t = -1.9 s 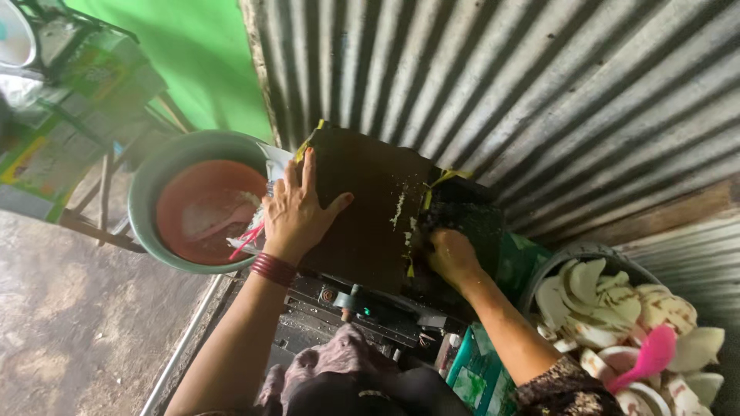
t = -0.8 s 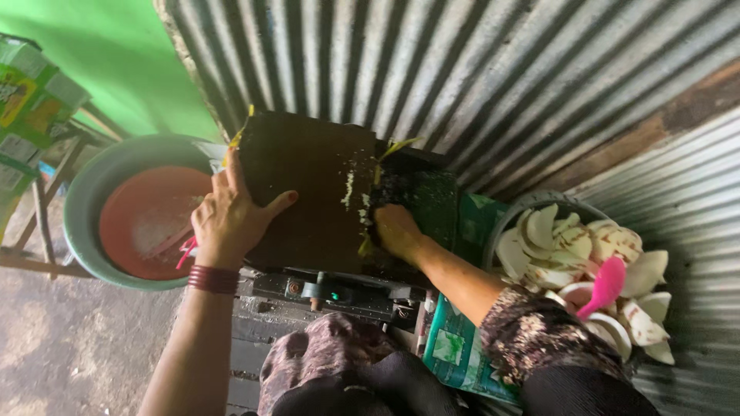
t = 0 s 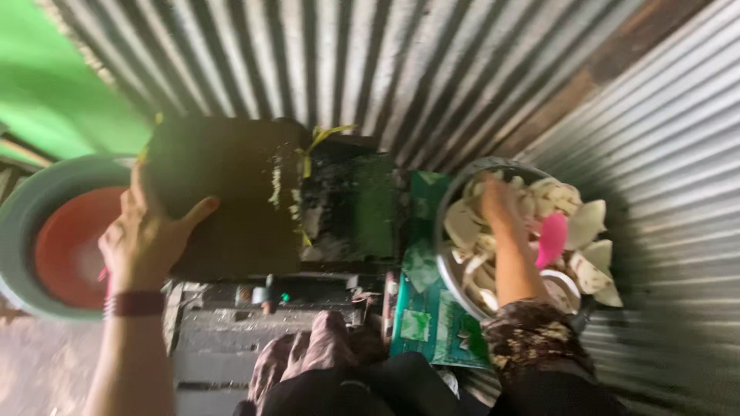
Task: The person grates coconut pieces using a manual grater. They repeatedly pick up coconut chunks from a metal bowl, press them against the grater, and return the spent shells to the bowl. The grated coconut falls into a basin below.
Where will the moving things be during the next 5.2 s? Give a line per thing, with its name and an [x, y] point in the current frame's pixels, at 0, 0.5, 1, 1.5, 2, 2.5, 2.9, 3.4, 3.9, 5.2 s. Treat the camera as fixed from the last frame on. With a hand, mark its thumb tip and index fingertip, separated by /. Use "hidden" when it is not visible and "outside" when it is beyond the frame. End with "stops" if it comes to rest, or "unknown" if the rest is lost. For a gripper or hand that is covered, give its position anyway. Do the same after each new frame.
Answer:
rounded white coconut chunk: [483, 188] [362, 196] [326, 203] hidden hidden hidden hidden hidden hidden hidden
left hand: [214, 207]/[134, 155] [217, 205]/[131, 162] [217, 210]/[129, 172] [216, 211]/[129, 172] [218, 211]/[128, 170] stops
right hand: [494, 191]/[494, 180] [386, 184]/[371, 166] [348, 206]/[337, 194] [327, 222]/[318, 189] [346, 215]/[336, 204] [345, 215]/[343, 211] [339, 205]/[344, 201] [336, 209]/[338, 208] [337, 216]/[340, 210] [331, 226]/[331, 225]

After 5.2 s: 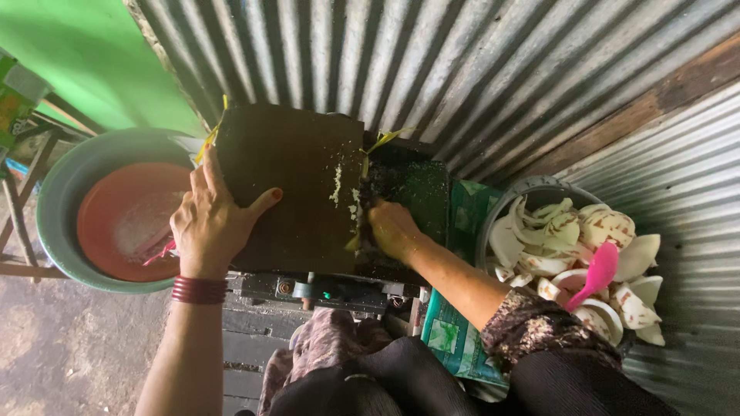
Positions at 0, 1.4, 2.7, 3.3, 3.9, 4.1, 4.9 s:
brown-speckled coconut chunk: [608, 226] [606, 214] [368, 182] [366, 191] [367, 198] hidden hidden
right hand: [375, 224]/[374, 223] [599, 221]/[605, 218] [372, 194]/[376, 174] [375, 202]/[375, 180] [386, 207]/[381, 194] [380, 208]/[378, 183] [372, 208]/[367, 190]

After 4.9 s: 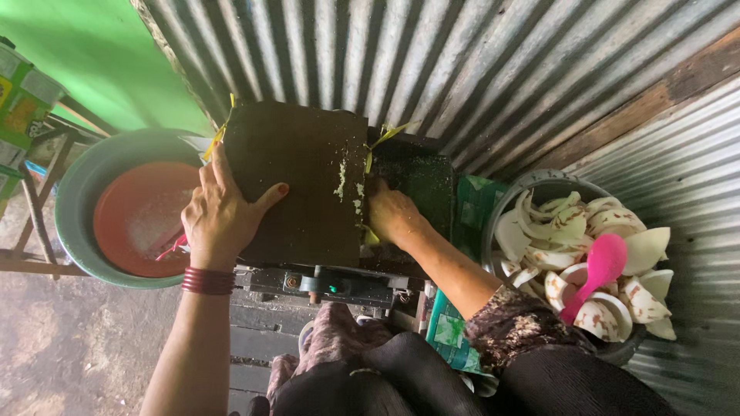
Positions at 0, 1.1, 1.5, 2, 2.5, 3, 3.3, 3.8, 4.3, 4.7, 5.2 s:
right hand: [377, 207]/[372, 189] [374, 223]/[377, 215] [378, 221]/[377, 217] [372, 215]/[369, 208] [395, 237]/[388, 214] [383, 226]/[377, 205] [378, 219]/[373, 192] [381, 218]/[388, 213] [382, 213]/[384, 210] [377, 207]/[376, 211] [443, 201]/[440, 189]

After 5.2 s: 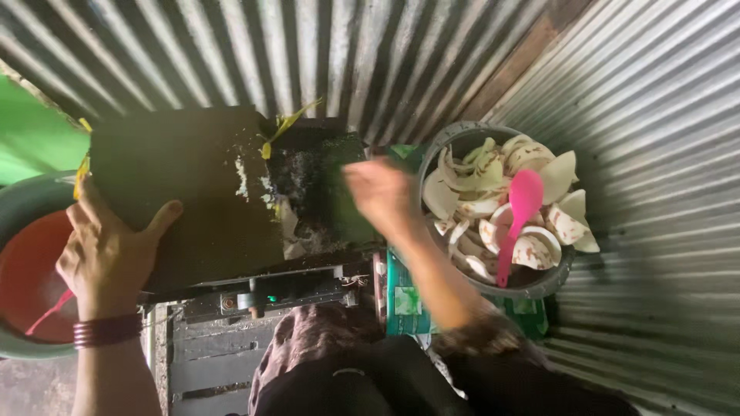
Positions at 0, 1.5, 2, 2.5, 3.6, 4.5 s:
broad white coconut slice: [438, 194] [296, 208] hidden hidden hidden hidden
right hand: [361, 182]/[355, 171] [321, 212]/[298, 195] [313, 219]/[300, 211] [317, 218]/[298, 201] [321, 220]/[315, 214] [304, 209]/[300, 204]

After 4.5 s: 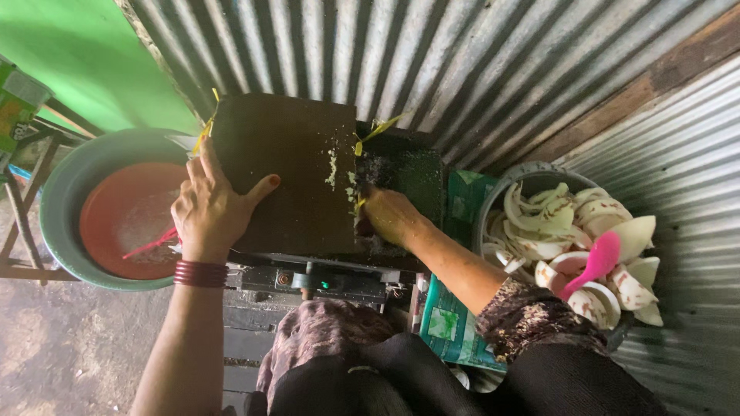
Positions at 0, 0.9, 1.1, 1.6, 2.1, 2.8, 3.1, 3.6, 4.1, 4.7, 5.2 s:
curved white coconut piece: [527, 220] [527, 220] [527, 220] [521, 194] [450, 182] [371, 186] hidden hidden hidden hidden hidden
right hand: [371, 209]/[368, 203] [364, 215]/[358, 216] [373, 199]/[371, 186] [518, 198]/[522, 192] [466, 191]/[460, 154] [387, 206]/[378, 191] [383, 204]/[371, 190] [379, 208]/[369, 195] [389, 210]/[385, 205] [383, 207]/[370, 194] [384, 207]/[364, 205]

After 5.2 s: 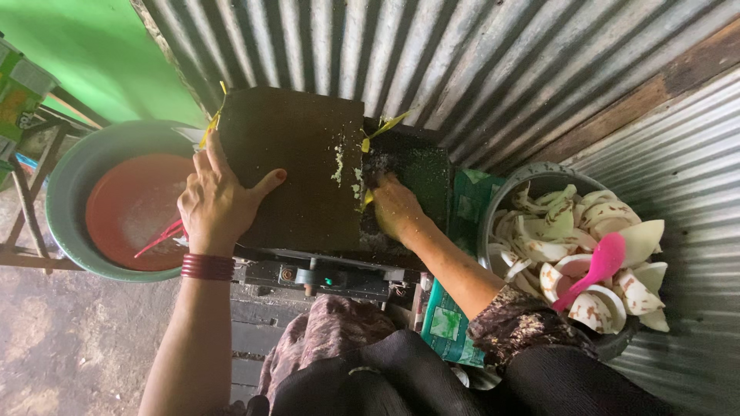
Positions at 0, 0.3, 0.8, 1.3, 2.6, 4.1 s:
right hand: [389, 204]/[369, 201] [394, 206]/[392, 202] [398, 200]/[386, 191] [394, 198]/[381, 192] [368, 204]/[363, 198] [390, 188]/[385, 168]

